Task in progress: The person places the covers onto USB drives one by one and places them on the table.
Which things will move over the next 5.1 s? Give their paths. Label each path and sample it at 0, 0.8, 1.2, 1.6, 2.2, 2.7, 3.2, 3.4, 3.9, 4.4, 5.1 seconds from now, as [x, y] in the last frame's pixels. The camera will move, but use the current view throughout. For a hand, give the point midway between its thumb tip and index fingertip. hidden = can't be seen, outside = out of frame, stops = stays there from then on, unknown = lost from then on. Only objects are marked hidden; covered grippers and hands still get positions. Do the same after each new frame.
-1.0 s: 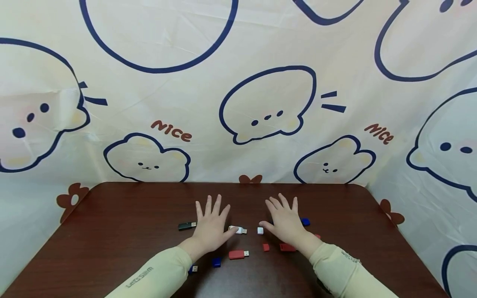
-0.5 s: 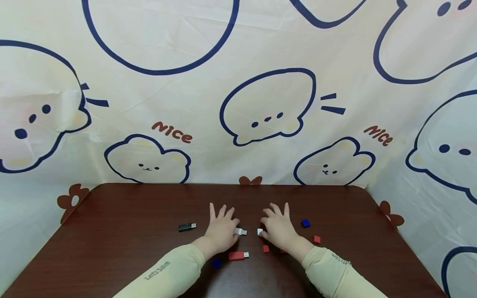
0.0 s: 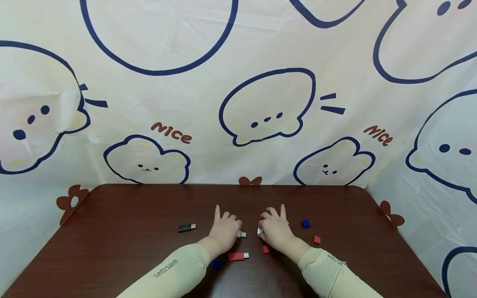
white USB drive: [239, 233] [240, 229] [241, 226] [240, 222] [241, 218] stops
white USB cap: [259, 232] [259, 225] [258, 221] [260, 217] [258, 215] [255, 216] [254, 217] stops
left hand: [233, 231] [233, 229] [236, 228] [237, 222] [236, 216] [238, 217] stops
right hand: [255, 232] [253, 228] [252, 222] [253, 217] [253, 213] [249, 214] [249, 214] stops

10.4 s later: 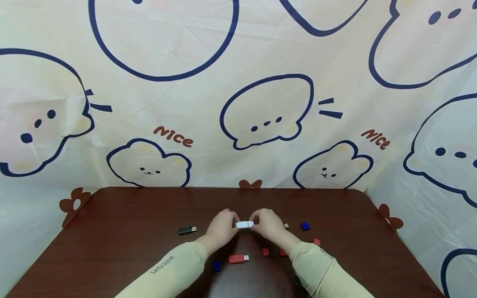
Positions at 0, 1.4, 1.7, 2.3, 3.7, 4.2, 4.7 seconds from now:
red USB drive: [238, 259] [238, 259] [238, 259] [238, 259] [240, 255] [241, 242] [242, 238]
red USB cap: [266, 252] [266, 252] [266, 252] [265, 252] [262, 245] [261, 238] [259, 236]
left hand: [234, 228] [235, 227] [235, 230] [237, 256] [237, 258] [240, 246] [240, 241]
right hand: [246, 226] [247, 227] [253, 228] [261, 252] [258, 247] [256, 240] [254, 240]

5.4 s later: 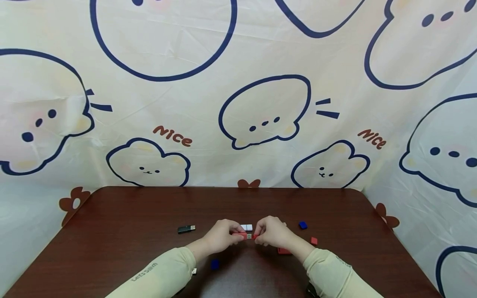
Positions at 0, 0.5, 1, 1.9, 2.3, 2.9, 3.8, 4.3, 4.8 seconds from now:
left hand: [240, 238] [240, 237] [241, 237] [239, 229] stops
right hand: [250, 240] [247, 238] [246, 235] [246, 229] stops

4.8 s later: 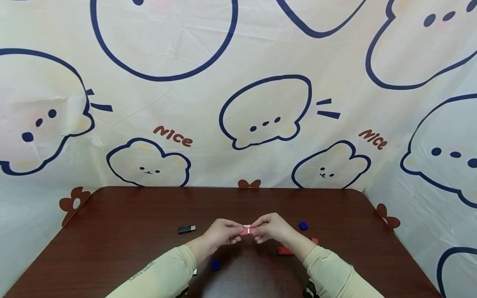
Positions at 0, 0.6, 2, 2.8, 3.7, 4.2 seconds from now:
left hand: [239, 229] [239, 230] [240, 230] [240, 230] [241, 234] [241, 242]

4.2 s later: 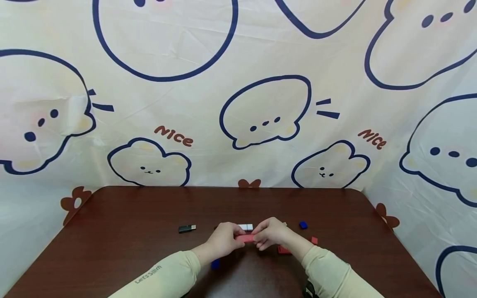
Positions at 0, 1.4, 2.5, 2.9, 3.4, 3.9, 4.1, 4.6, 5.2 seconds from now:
red USB drive: [244, 238] [244, 247] [245, 249] [245, 250] [244, 250] [246, 251] [246, 251] [246, 251] hidden
red USB cap: [253, 238] [252, 247] [252, 249] [252, 249] [251, 250] [252, 250] [252, 250] [252, 250] hidden
left hand: [241, 241] [240, 251] [238, 254] [238, 253] [237, 253] [242, 247] [248, 237] [262, 228] [275, 231]
right hand: [247, 237] [247, 251] [248, 253] [248, 253] [247, 252] [256, 237] [266, 228] [286, 222] [296, 223]

